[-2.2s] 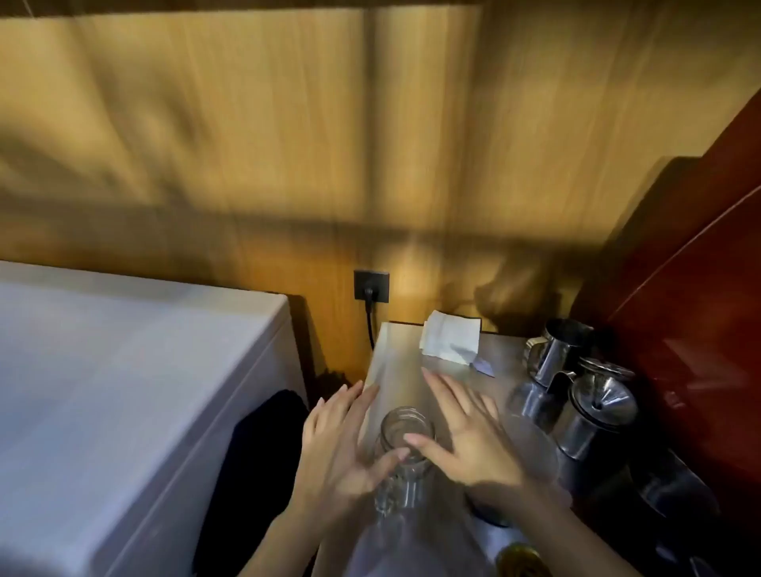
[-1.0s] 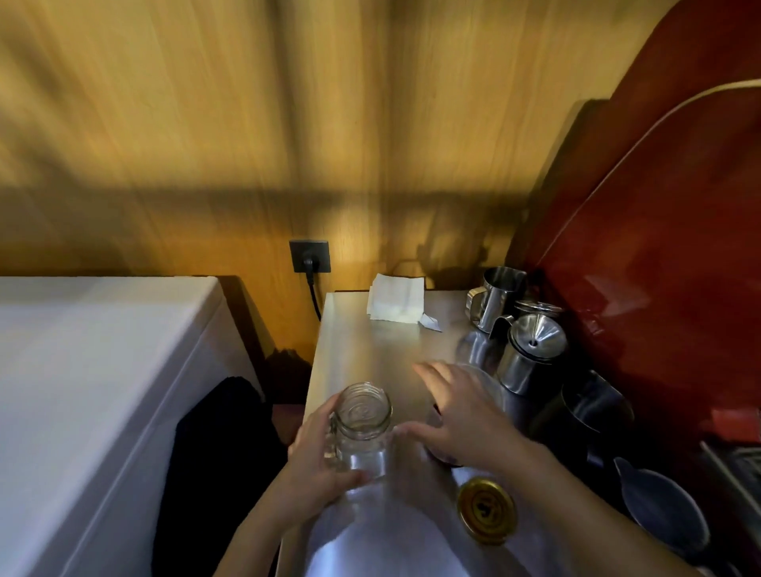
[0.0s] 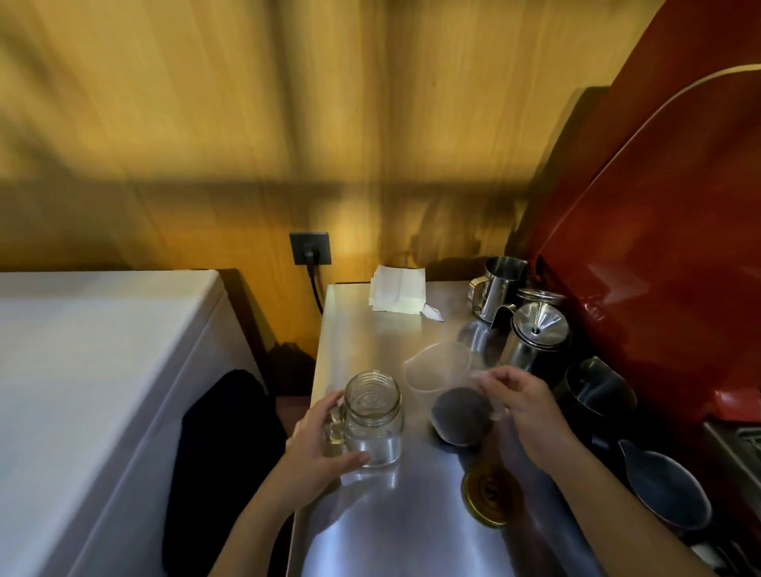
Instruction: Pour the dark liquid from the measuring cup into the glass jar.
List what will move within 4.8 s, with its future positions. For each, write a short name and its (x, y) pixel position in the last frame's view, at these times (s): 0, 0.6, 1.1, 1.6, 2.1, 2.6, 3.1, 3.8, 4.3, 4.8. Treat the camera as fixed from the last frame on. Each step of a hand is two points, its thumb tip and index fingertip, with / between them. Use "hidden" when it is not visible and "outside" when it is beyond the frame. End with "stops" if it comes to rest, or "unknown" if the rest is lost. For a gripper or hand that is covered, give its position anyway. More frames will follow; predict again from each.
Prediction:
clear plastic measuring cup: (449, 390) (446, 348) (418, 355) (395, 352) (384, 354) (374, 360) (369, 364) (368, 361) stops
left hand: (373, 456)/(345, 389) (396, 438)/(356, 370) (401, 435)/(369, 375) stops
right hand: (477, 376)/(474, 385) (470, 309)/(480, 335) (417, 306)/(439, 320) (376, 315)/(382, 310) (361, 326)/(369, 321) (351, 344)/(358, 328) (351, 352)/(356, 335) (357, 351)/(361, 335) stops

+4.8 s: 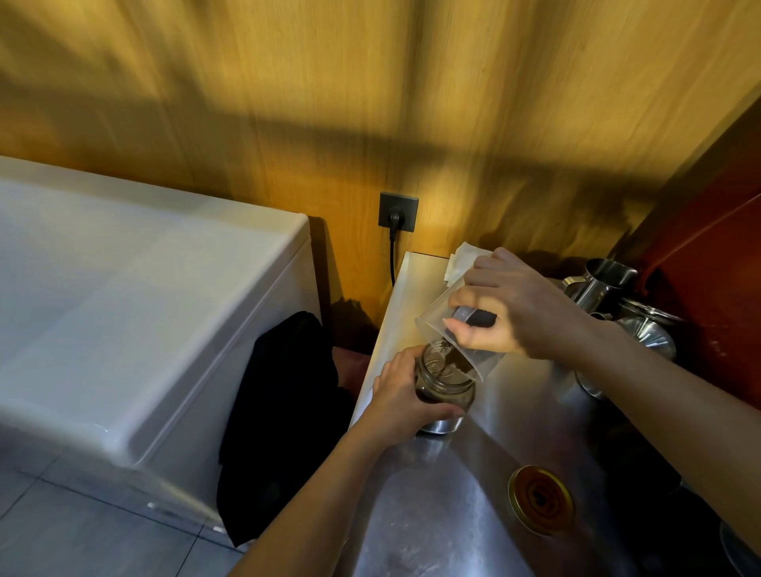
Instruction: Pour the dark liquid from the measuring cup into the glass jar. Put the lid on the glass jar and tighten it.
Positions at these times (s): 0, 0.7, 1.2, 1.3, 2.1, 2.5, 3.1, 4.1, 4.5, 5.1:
clear plastic measuring cup: (468, 320) (466, 317) (464, 315) (464, 315) (464, 310) (468, 307) (472, 308) (486, 326) (508, 327) (551, 366)
left hand: (463, 410)/(432, 348) (463, 409)/(431, 349) (463, 410)/(432, 348) (463, 410)/(433, 348) (462, 410)/(433, 348) (462, 410)/(433, 351) (463, 411)/(434, 352) (469, 411)/(440, 358) (469, 419)/(438, 352) (472, 423)/(444, 357)
right hand: (444, 321)/(452, 306) (440, 318)/(451, 307) (440, 318)/(451, 308) (439, 318)/(450, 308) (439, 321)/(448, 308) (439, 329)/(449, 314) (450, 342)/(456, 330) (465, 367)/(465, 348) (486, 340)/(492, 315) (599, 356)/(583, 371)

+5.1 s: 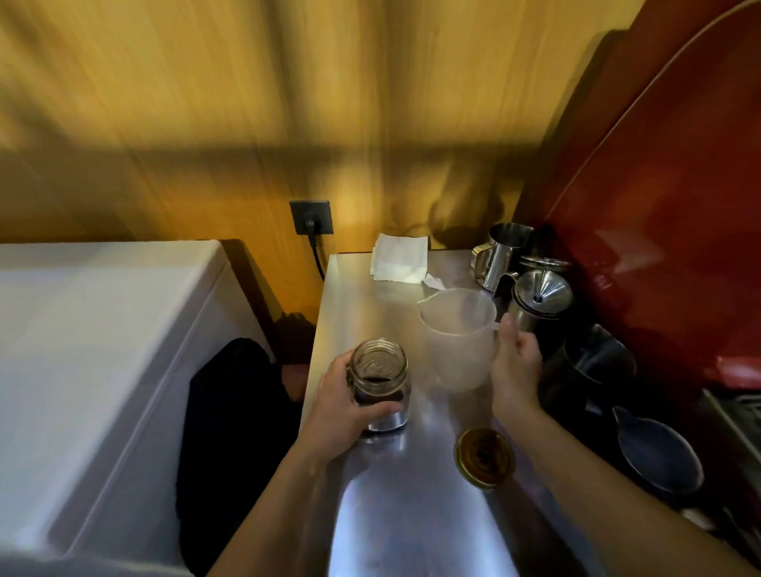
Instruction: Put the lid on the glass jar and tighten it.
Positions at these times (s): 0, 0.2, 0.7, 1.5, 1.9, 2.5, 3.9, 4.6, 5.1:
glass mason jar with handle: (379, 384) (380, 386) (383, 398) (385, 403) (383, 408) (383, 412) (382, 421) stops
gold metal jar lid: (484, 457) (484, 457) (484, 457) (475, 416) (399, 362) (384, 381) (383, 390) stops
left hand: (405, 408)/(371, 351) (403, 414)/(374, 357) (398, 430)/(375, 368) (404, 434)/(377, 369) (408, 431)/(377, 369) (402, 427)/(379, 374) (403, 435)/(378, 382) stops
right hand: (504, 315)/(495, 331) (508, 334)/(499, 347) (508, 380)/(516, 378) (449, 431)/(470, 382) (374, 385)/(396, 330) (367, 410)/(371, 347) (379, 421)/(351, 358) (366, 416)/(357, 367) (356, 405)/(370, 349)

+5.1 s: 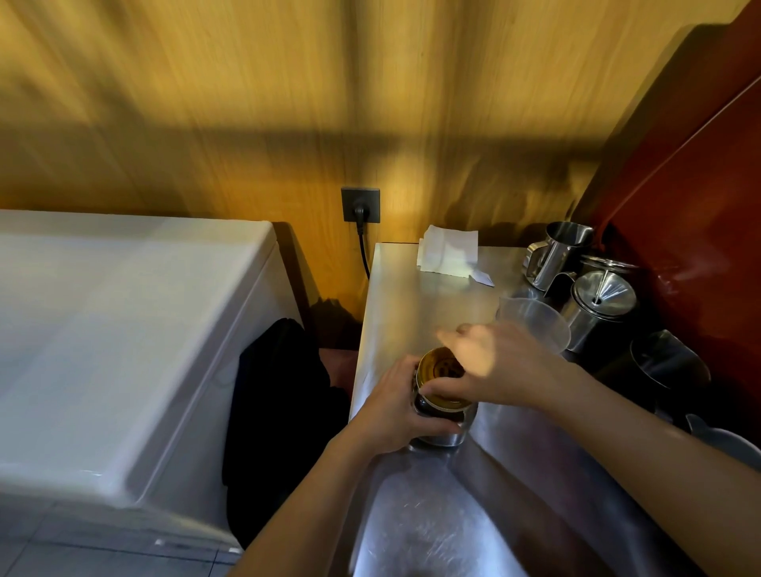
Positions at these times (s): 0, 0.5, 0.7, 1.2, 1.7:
left hand: (464, 427)/(441, 363) (446, 436)/(441, 370) (457, 429)/(446, 370) (463, 433)/(434, 387) (439, 438)/(433, 359)
right hand: (423, 388)/(433, 335) (426, 410)/(422, 362) (420, 403)/(426, 363) (417, 405)/(433, 373) (412, 383)/(419, 328)

